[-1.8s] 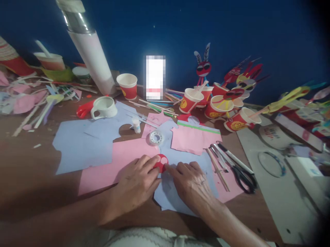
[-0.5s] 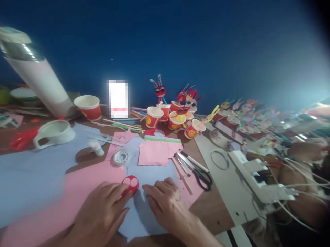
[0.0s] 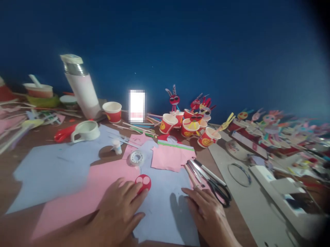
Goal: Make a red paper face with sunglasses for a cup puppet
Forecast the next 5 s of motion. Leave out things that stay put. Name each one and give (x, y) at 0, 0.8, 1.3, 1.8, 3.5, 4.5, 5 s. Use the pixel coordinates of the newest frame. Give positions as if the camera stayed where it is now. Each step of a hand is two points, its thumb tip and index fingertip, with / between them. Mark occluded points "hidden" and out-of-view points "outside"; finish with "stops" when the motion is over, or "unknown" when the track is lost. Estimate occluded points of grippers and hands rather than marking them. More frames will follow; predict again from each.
black and clear ballpoint pen: (196, 174) (190, 164) hidden hidden hidden (175, 182) (170, 185)
left hand: (142, 209)/(149, 191) (147, 219)/(145, 197) (144, 215)/(142, 199) (143, 211)/(149, 197) (146, 219)/(146, 201) (147, 211)/(146, 195) (147, 201)/(146, 196)
right hand: (189, 197)/(181, 191) (177, 158)/(174, 161) (156, 151)/(156, 156) (197, 152)/(196, 154) unknown

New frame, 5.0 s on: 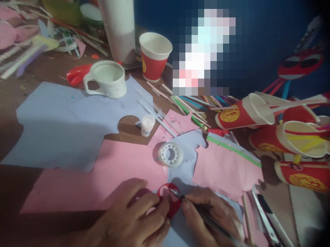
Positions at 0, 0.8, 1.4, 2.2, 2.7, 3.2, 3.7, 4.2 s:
right hand: (183, 199)/(186, 205) (185, 197)/(186, 201) (186, 200)/(187, 205) (183, 197)/(185, 202) (182, 196)/(185, 199) (183, 200)/(183, 204) stops

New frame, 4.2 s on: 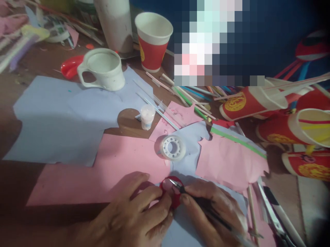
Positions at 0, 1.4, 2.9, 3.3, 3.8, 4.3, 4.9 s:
black and clear ballpoint pen: (209, 211) (242, 238) (238, 235) (239, 235) (242, 238) stops
left hand: (173, 231)/(174, 215) (167, 240)/(173, 218) stops
right hand: (185, 194)/(187, 195) (196, 197)/(199, 203) (194, 195)/(198, 201) (195, 194)/(199, 199) (196, 196)/(199, 202) (198, 195)/(200, 200) (199, 199)/(201, 204)

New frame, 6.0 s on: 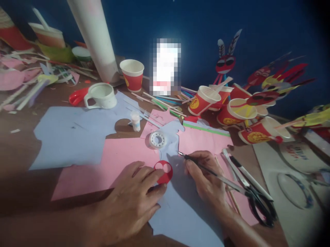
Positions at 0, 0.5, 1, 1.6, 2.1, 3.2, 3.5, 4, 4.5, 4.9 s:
black and clear ballpoint pen: (214, 175) (209, 174) (206, 175) (214, 177) (208, 178) (209, 182) (207, 179) (206, 178) (209, 182) (209, 183)
left hand: (160, 203)/(167, 191) (161, 202)/(169, 190) (161, 201)/(167, 193) (160, 200)/(166, 194) (161, 201)/(165, 195) (163, 208)/(169, 192) (165, 208)/(166, 194) (163, 207)/(165, 195) stops
right hand: (188, 160)/(190, 159) (184, 162)/(186, 160) (183, 164)/(185, 160) (188, 165)/(191, 168) (183, 168)/(187, 174) (186, 167)/(186, 163) (183, 167)/(185, 164) (181, 170)/(185, 173) (184, 166)/(184, 164) (191, 163)/(184, 158)

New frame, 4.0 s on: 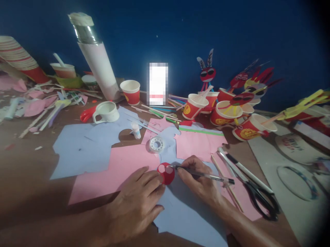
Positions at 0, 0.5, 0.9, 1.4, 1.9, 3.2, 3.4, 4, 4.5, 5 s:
black and clear ballpoint pen: (202, 174) (204, 177) (204, 178) (196, 176) (197, 179) (233, 192) (266, 185) (262, 181) (249, 182) (200, 186)
white marker with black cap: (249, 172) (249, 172) (249, 172) (249, 172) (249, 172) (249, 172) (245, 166) (246, 172) (229, 169) (173, 178)
left hand: (165, 204)/(167, 193) (165, 204)/(170, 190) (164, 204)/(170, 189) (158, 196)/(171, 188) (165, 207)/(169, 189) (156, 195)/(169, 187) (156, 194)/(170, 187) (160, 193)/(170, 187) (160, 190)/(168, 185) (187, 178)/(192, 170)
right hand: (179, 169)/(183, 172) (181, 165)/(181, 164) (186, 161)/(181, 158) (183, 165)/(180, 161) (181, 164)/(179, 163) (226, 179)/(220, 167) (247, 175)/(246, 163) (245, 173)/(248, 164) (235, 171)/(232, 162) (180, 184)/(180, 176)

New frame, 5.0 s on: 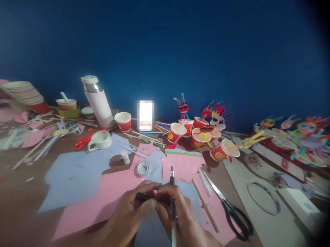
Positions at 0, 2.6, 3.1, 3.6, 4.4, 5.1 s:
black and clear ballpoint pen: (173, 206) (163, 208) (164, 191) (165, 190) (164, 191) (163, 195)
white marker with black cap: (154, 201) hidden hidden (146, 201) (143, 206) (143, 207)
right hand: (158, 206)/(157, 198) (173, 221)/(173, 234) (166, 195)/(164, 194) (168, 194)/(167, 199) (169, 195)/(167, 196) (166, 200)/(166, 204)

